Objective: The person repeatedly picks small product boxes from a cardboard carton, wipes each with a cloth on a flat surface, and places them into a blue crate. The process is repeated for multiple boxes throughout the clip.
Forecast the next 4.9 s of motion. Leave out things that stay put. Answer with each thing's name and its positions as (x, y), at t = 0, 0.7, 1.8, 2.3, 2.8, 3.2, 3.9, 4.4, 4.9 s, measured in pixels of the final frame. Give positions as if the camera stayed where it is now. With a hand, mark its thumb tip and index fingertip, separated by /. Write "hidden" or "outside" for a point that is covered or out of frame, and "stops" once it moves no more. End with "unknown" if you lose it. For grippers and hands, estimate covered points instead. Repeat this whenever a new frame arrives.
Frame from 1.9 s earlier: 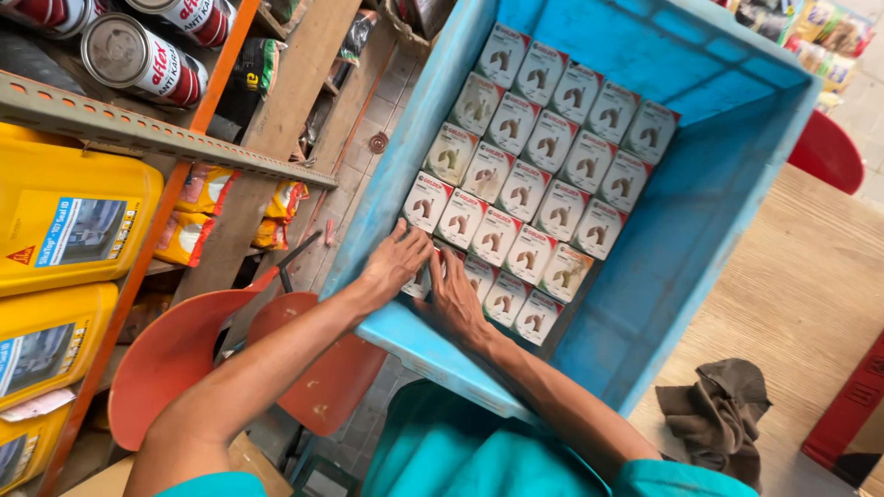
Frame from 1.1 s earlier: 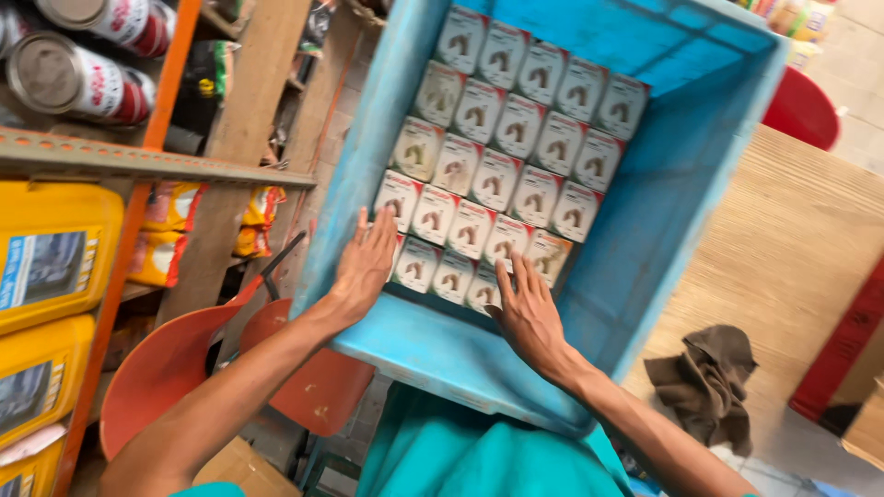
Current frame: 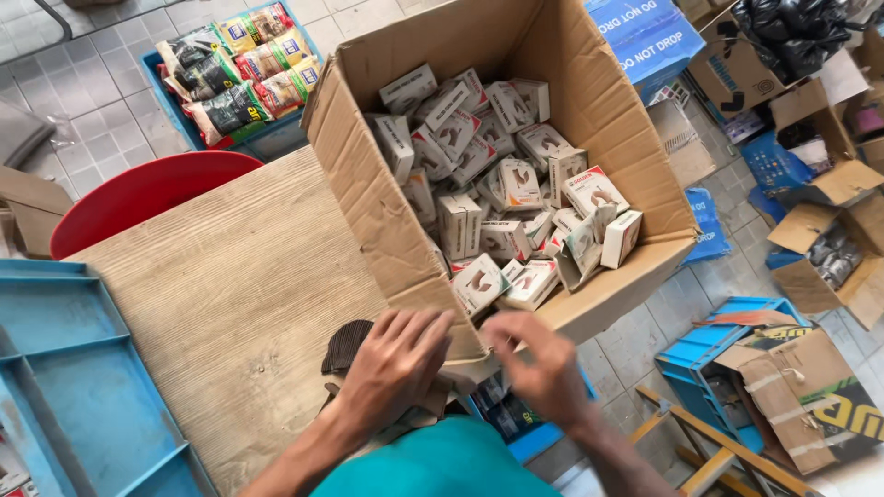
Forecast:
small white product box: (506, 240) (516, 223) (528, 204) (260, 408) (254, 434) (255, 439) (242, 439) (254, 425) (244, 433)
dark brown cloth: (354, 356) (354, 356) (354, 356) (354, 356) (354, 356) (354, 356) (327, 408) (330, 410) (332, 400)
left hand: (447, 339)/(451, 319) (501, 264)/(501, 203) (465, 229)/(516, 174) (279, 420)/(249, 364) (290, 445)/(245, 422) (275, 448)/(241, 410) stops
right hand: (490, 338)/(485, 330) (524, 248)/(519, 217) (528, 230)/(541, 165) (320, 419)/(283, 362) (293, 417)/(258, 401) (293, 426)/(259, 399) (253, 452)/(241, 428) (278, 457)/(256, 443) (271, 439)/(236, 428)

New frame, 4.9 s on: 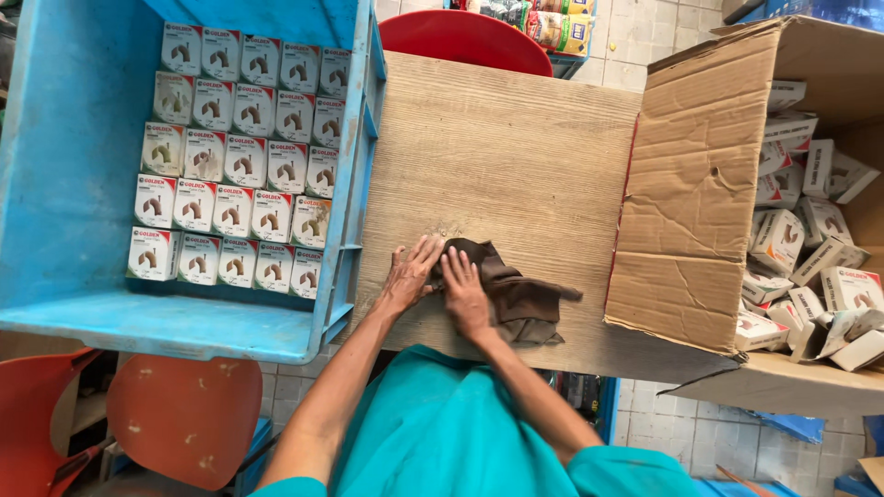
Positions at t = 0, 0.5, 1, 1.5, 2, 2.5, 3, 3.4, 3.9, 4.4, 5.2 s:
small white product box: (442, 265) (461, 271) (467, 265) (465, 265) (476, 268) (453, 273) (446, 269) (451, 266) (457, 263) (456, 272) (468, 280)
dark brown cloth: (508, 291) (543, 313) (532, 304) (523, 300) (530, 306) (527, 305) (523, 299) (519, 295) (519, 294) (531, 301) (536, 300)
left hand: (431, 293)/(442, 244) (455, 303)/(468, 244) (463, 296)/(467, 243) (453, 291)/(466, 243) (470, 296)/(474, 242) (438, 301)/(436, 245) (440, 301)/(449, 248) (439, 300)/(448, 248) (435, 299)/(449, 248) (440, 301)/(450, 247) (463, 301)/(473, 251)
right hand: (449, 285)/(441, 257) (517, 292)/(511, 272) (477, 295)/(474, 266) (473, 300)/(469, 269) (501, 299)/(497, 276) (492, 294)/(490, 272) (456, 288)/(455, 265) (451, 282)/(449, 261) (446, 302)/(438, 282) (493, 298)/(481, 278) (483, 280)/(483, 260)

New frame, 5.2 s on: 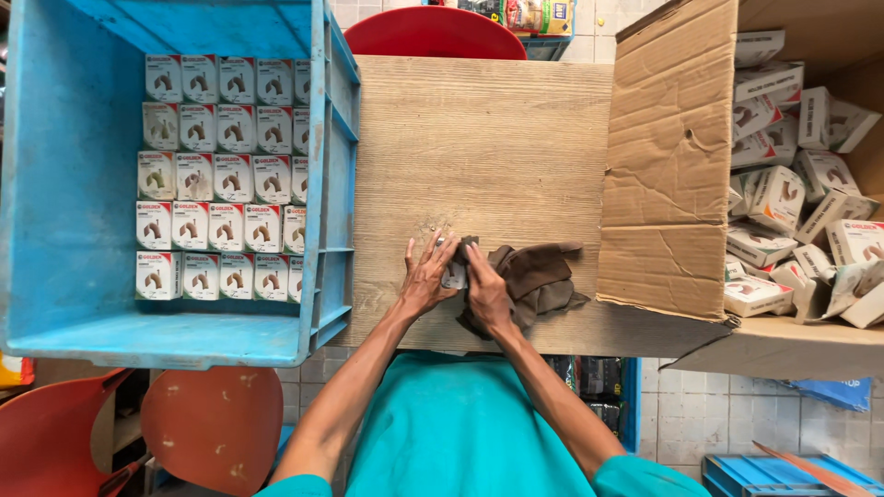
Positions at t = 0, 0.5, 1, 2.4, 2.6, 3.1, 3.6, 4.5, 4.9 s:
small white product box: (454, 268) (447, 264) (450, 260) (199, 242) (183, 268) (188, 272) stops
dark brown cloth: (525, 282) (519, 282) (525, 287) (508, 294) stops
left hand: (454, 290)/(457, 239) (453, 287)/(452, 238) (452, 285)/(450, 233) (177, 280)/(161, 209) (162, 296)/(162, 234) (175, 297)/(172, 230) (173, 271)/(153, 203) (742, 252)/(797, 198) (761, 219)/(806, 173)
right hand: (468, 267)/(466, 246) (451, 278)/(453, 253) (467, 291)/(462, 280) (187, 275)/(166, 205) (168, 291)/(157, 234) (178, 293)/(153, 238) (177, 261)/(185, 201) (804, 269)/(876, 247) (792, 245)/(835, 179)

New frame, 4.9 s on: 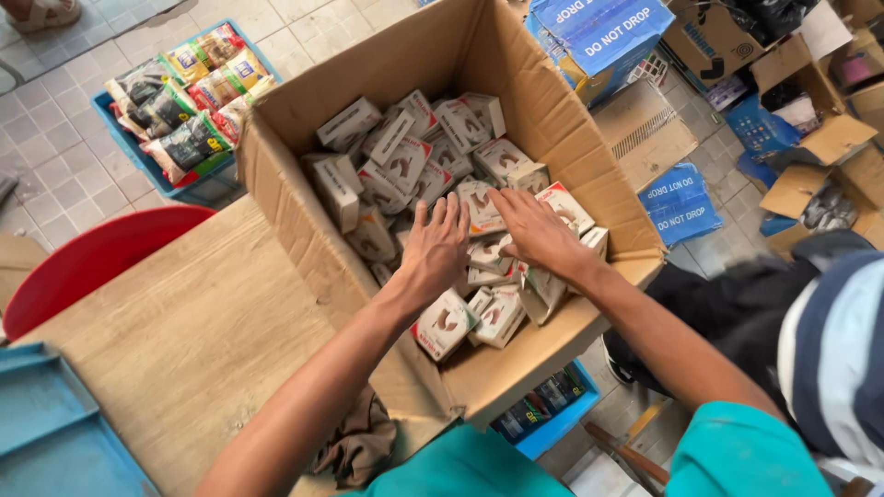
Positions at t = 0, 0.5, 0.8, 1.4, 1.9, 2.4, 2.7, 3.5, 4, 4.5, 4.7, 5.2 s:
small white product box: (479, 207) (484, 211) (474, 209) (265, 404) (255, 444) (246, 459) (249, 456) (252, 457) (253, 457) (245, 452) (250, 461) (243, 451)
dark brown cloth: (354, 442) (354, 442) (354, 442) (354, 442) (354, 442) (346, 424) (353, 416) (297, 440) (374, 396) (309, 424) (319, 411) (309, 419)
left hand: (463, 257)/(462, 204) (473, 244)/(474, 173) (448, 263)/(476, 156) (252, 482)/(188, 388) (229, 483)/(206, 440) (253, 496)/(209, 461) (258, 492)/(212, 454) stops
right hand: (505, 256)/(489, 190) (498, 238)/(479, 176) (472, 259)/(475, 161) (265, 421)/(285, 355) (260, 463)/(264, 443) (261, 470)/(273, 458) (309, 431)/(312, 418) (252, 491)/(234, 480) (352, 420)/(320, 415) outside/(220, 496) (251, 456)/(223, 450) (252, 492)/(227, 490)

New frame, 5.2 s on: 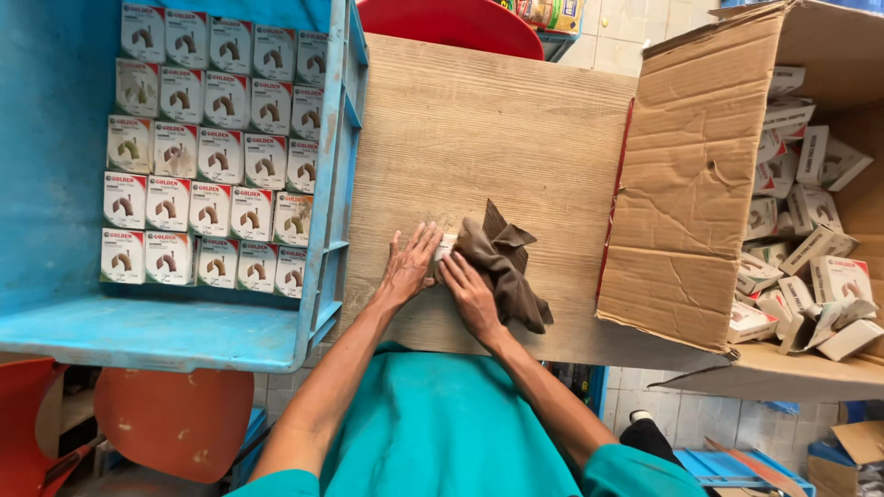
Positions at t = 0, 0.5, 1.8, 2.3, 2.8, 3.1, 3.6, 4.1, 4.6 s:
small white product box: (445, 248) (457, 260) (453, 254) (460, 257) (452, 258) (420, 252) (428, 256) (437, 260) hidden
dark brown cloth: (500, 268) (509, 275) (518, 279) (511, 287) (515, 284) (497, 281) (493, 282) (502, 280) (494, 278)
left hand: (428, 284)/(440, 234) (451, 290)/(463, 233) (451, 281)/(457, 230) (458, 287)/(470, 230) (446, 290)/(448, 230) (422, 288)/(412, 237) (420, 286)/(419, 238) stops
right hand: (452, 281)/(439, 264) (487, 276)/(490, 270) (467, 282)/(465, 262) (506, 277)/(503, 271) (497, 270)/(498, 253) (427, 280)/(425, 256) (423, 279)/(421, 257) (450, 279)/(447, 271) (435, 280)/(430, 262)

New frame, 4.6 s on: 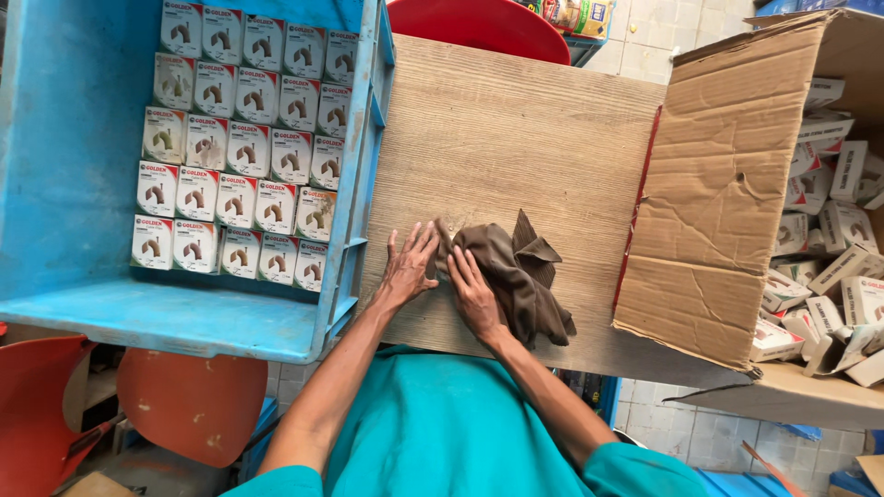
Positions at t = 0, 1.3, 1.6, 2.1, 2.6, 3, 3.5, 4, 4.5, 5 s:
small white product box: hidden (467, 266) (474, 260) (462, 263) (464, 260) (469, 259) (468, 261) (465, 261) (485, 260) (405, 268)
dark brown cloth: (511, 279) (533, 284) (534, 286) (530, 287) (529, 287) (528, 287) (524, 288) (521, 292) stops
left hand: (434, 286)/(438, 236) (466, 292)/(480, 241) (469, 290)/(480, 235) (464, 285)/(472, 235) (463, 288)/(467, 236) (468, 288)/(473, 236) (467, 288)/(475, 239) (466, 286)/(472, 236) (487, 290)/(484, 226) (413, 311)/(379, 225)
right hand: (452, 278)/(448, 259) (511, 272)/(512, 263) (522, 263)/(521, 254) (471, 263)/(477, 241) (479, 280)/(474, 256) (477, 277)/(478, 253) (484, 287)/(478, 268) (509, 291)/(498, 274) (489, 265)/(501, 234) (416, 328)/(440, 209)

